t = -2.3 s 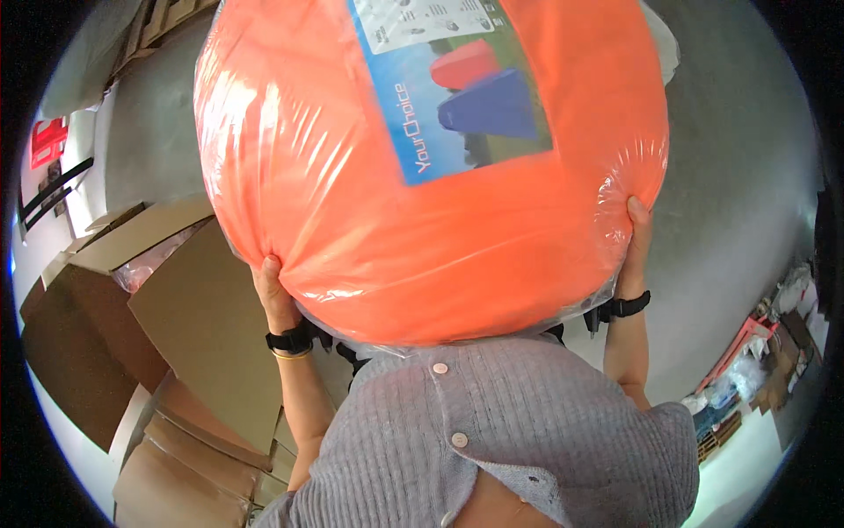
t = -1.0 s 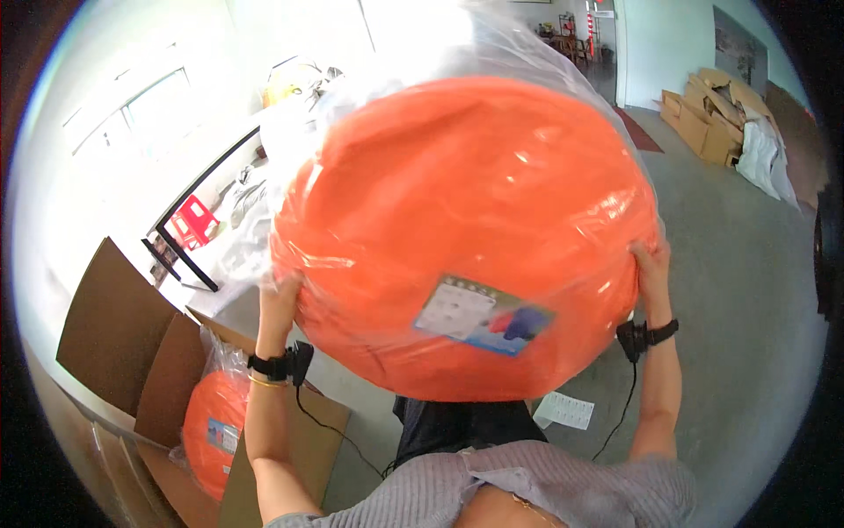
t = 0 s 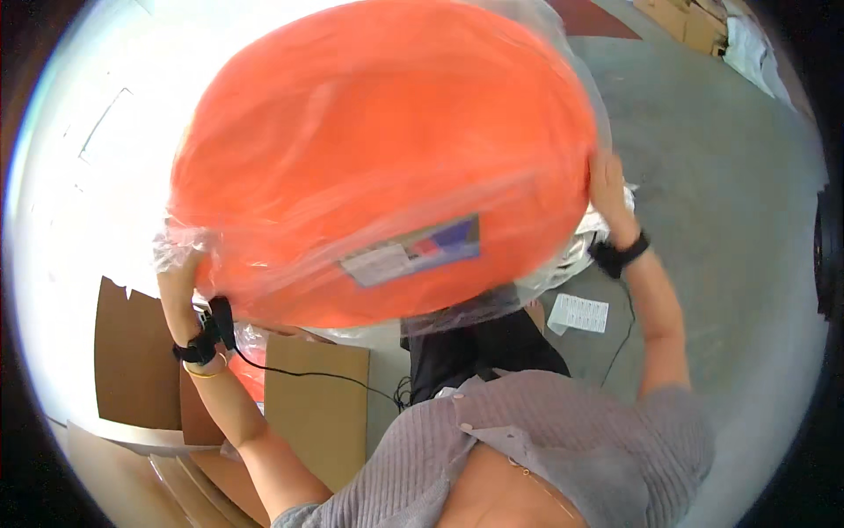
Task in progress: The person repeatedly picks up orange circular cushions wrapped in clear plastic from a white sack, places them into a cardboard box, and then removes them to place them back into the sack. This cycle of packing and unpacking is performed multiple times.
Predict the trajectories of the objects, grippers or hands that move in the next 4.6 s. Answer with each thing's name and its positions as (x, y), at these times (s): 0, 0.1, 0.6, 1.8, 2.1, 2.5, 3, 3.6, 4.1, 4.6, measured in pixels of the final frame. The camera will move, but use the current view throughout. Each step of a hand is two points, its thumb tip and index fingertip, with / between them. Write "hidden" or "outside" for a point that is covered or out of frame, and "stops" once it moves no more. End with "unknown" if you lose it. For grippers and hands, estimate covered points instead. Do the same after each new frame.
orange round cushion in clear plastic: (385, 165) (397, 154) (397, 157) (395, 168) (450, 165) (485, 266) (493, 186) (477, 266) (463, 285) (476, 274)
left hand: (203, 243)/(199, 232) (212, 254)/(213, 240) (214, 260)/(211, 240) (287, 298)/(274, 287) (310, 255)/(307, 240) (366, 237)/(376, 237) (359, 188)/(365, 170) (293, 304)/(292, 285) (338, 388)/(339, 372) (386, 336)/(381, 307)
right hand: (586, 154)/(580, 149) (576, 243)/(573, 228) (606, 133)/(587, 142) (531, 270)/(529, 247) (589, 252)/(586, 242) (602, 261)/(588, 255) (625, 134)/(605, 132) (613, 328)/(603, 332) (570, 318)/(562, 328) (564, 322)/(558, 326)

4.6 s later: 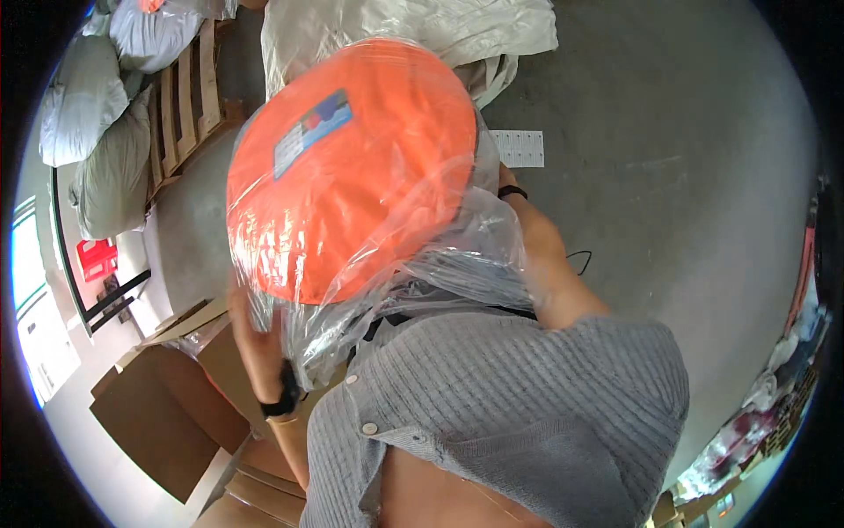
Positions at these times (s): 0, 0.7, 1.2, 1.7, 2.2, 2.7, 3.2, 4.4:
orange round cushion in clear plastic: (351, 172) (331, 185) (269, 225) (269, 225) (356, 166) (318, 148) (214, 205) (203, 195)
white sheet of sticker labels: (517, 149) (522, 67) (260, 351) (253, 320) (210, 170) (208, 198) (168, 372) (215, 374)
small white warning sticker: hidden hidden hidden hidden hidden outside outside (191, 242)
left hand: (282, 314)/(258, 288) (268, 294)/(242, 259) (265, 298)/(252, 295) (249, 283)/(242, 275) (224, 195)/(232, 189) (195, 201)/(206, 193) (180, 365)/(182, 355) (206, 367)/(201, 354)
right hand: (492, 159)/(486, 162) (553, 87)/(552, 62) (298, 296)/(230, 209) (278, 216)/(240, 198) (439, 71)/(476, 37) (433, 48)/(465, 1) (502, 6)/outside (305, 63)/(334, 11)

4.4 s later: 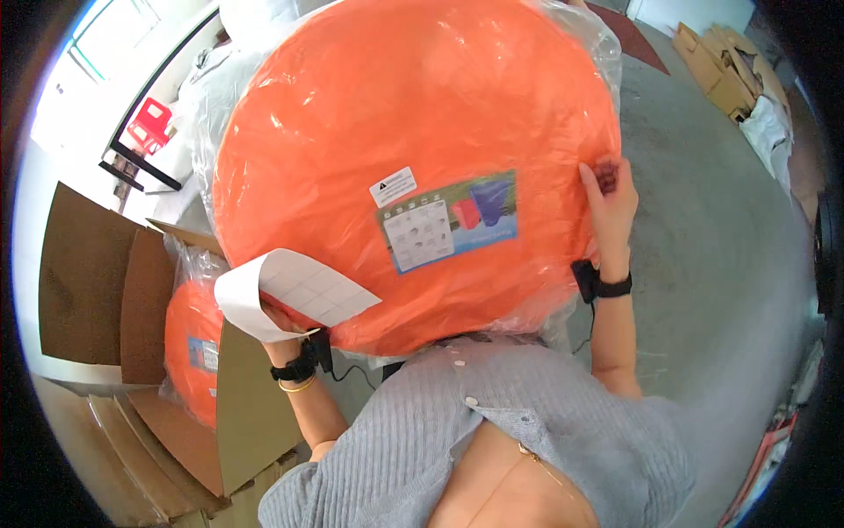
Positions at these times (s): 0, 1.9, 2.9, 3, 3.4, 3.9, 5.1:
orange round cushion in clear plastic: (419, 172) (421, 187) (116, 319) (168, 319) (203, 313) stops
white sheet of sticker labels: (293, 290) (631, 222) (583, 200) (589, 198) (567, 208) (582, 289) (540, 293)
small white warning sticker: (393, 186) (442, 173) (232, 348) (224, 356) (201, 379) hidden hidden
left hand: (260, 283)/(261, 271) (293, 224)/(291, 197) (109, 383)/(108, 384) (163, 391)/(163, 390) (159, 350)/(166, 345) (334, 253)/(338, 245) (397, 260)/(400, 258)
right hand: (573, 170)/(593, 161) (651, 204)/(652, 201) (622, 186)/(619, 184) (626, 185)/(622, 184) (601, 188)/(597, 176) (602, 286)/(601, 281) (526, 237)/(530, 240)

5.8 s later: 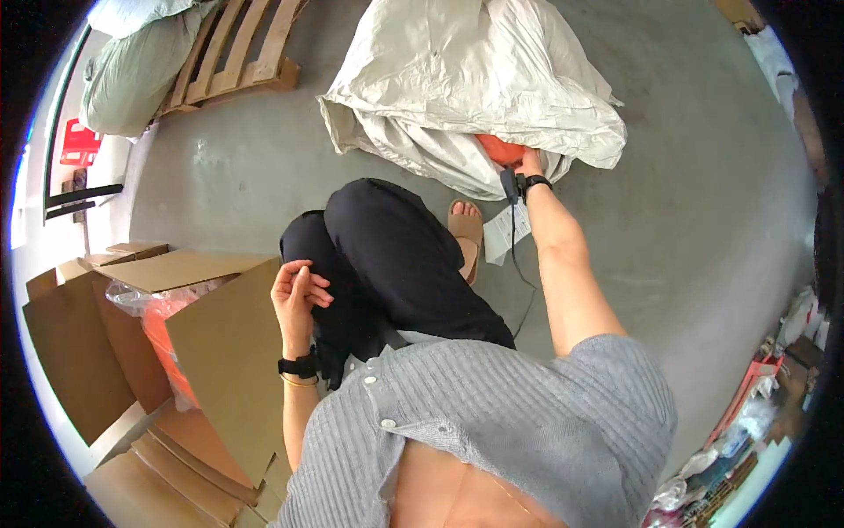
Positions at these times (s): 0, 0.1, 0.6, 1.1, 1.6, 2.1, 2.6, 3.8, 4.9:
orange round cushion with black straps in clear plastic: (501, 148) (486, 147) (491, 141) (485, 145) (476, 143) (479, 138) (470, 111) (467, 227) (155, 245)
left hand: (301, 272)/(307, 267) (299, 273)/(306, 268) (301, 271)/(309, 268) (300, 270)/(308, 267) (298, 275)/(307, 273) (304, 270)/(312, 268) (302, 268)/(310, 265) (313, 176)/(345, 169) (62, 291)/(51, 270)
right hand: (507, 141)/(504, 141) (507, 139)/(501, 138) (518, 130)/(503, 129) (476, 151)/(469, 152) (452, 151)/(446, 150) (489, 129)/(469, 132) (511, 102)/(503, 100) (711, 370)/(718, 242) (640, 125)/(655, 48)

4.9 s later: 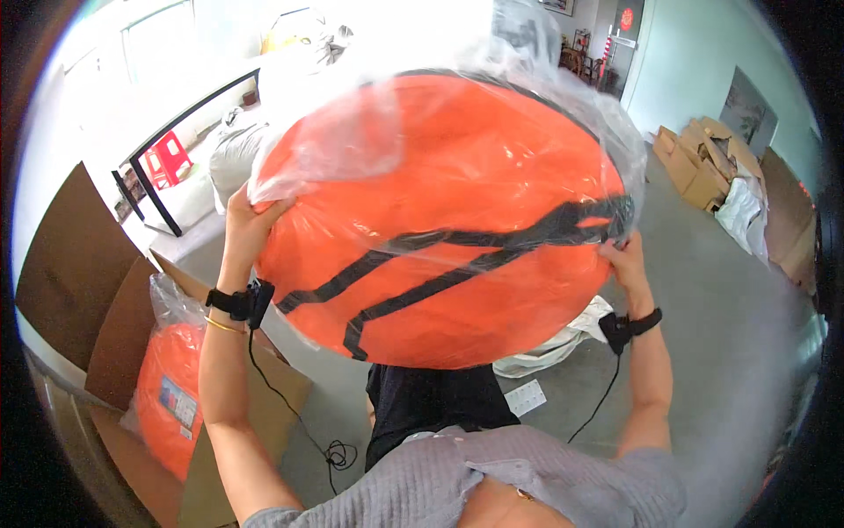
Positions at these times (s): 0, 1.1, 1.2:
orange round cushion with black straps in clear plastic: (442, 222) (522, 241) (523, 242)
left hand: (289, 193)/(285, 179) (352, 23)/(364, 31) (357, 14)/(368, 19)
right hand: (598, 244)/(603, 217) (728, 186)/(715, 170) (729, 186)/(717, 171)

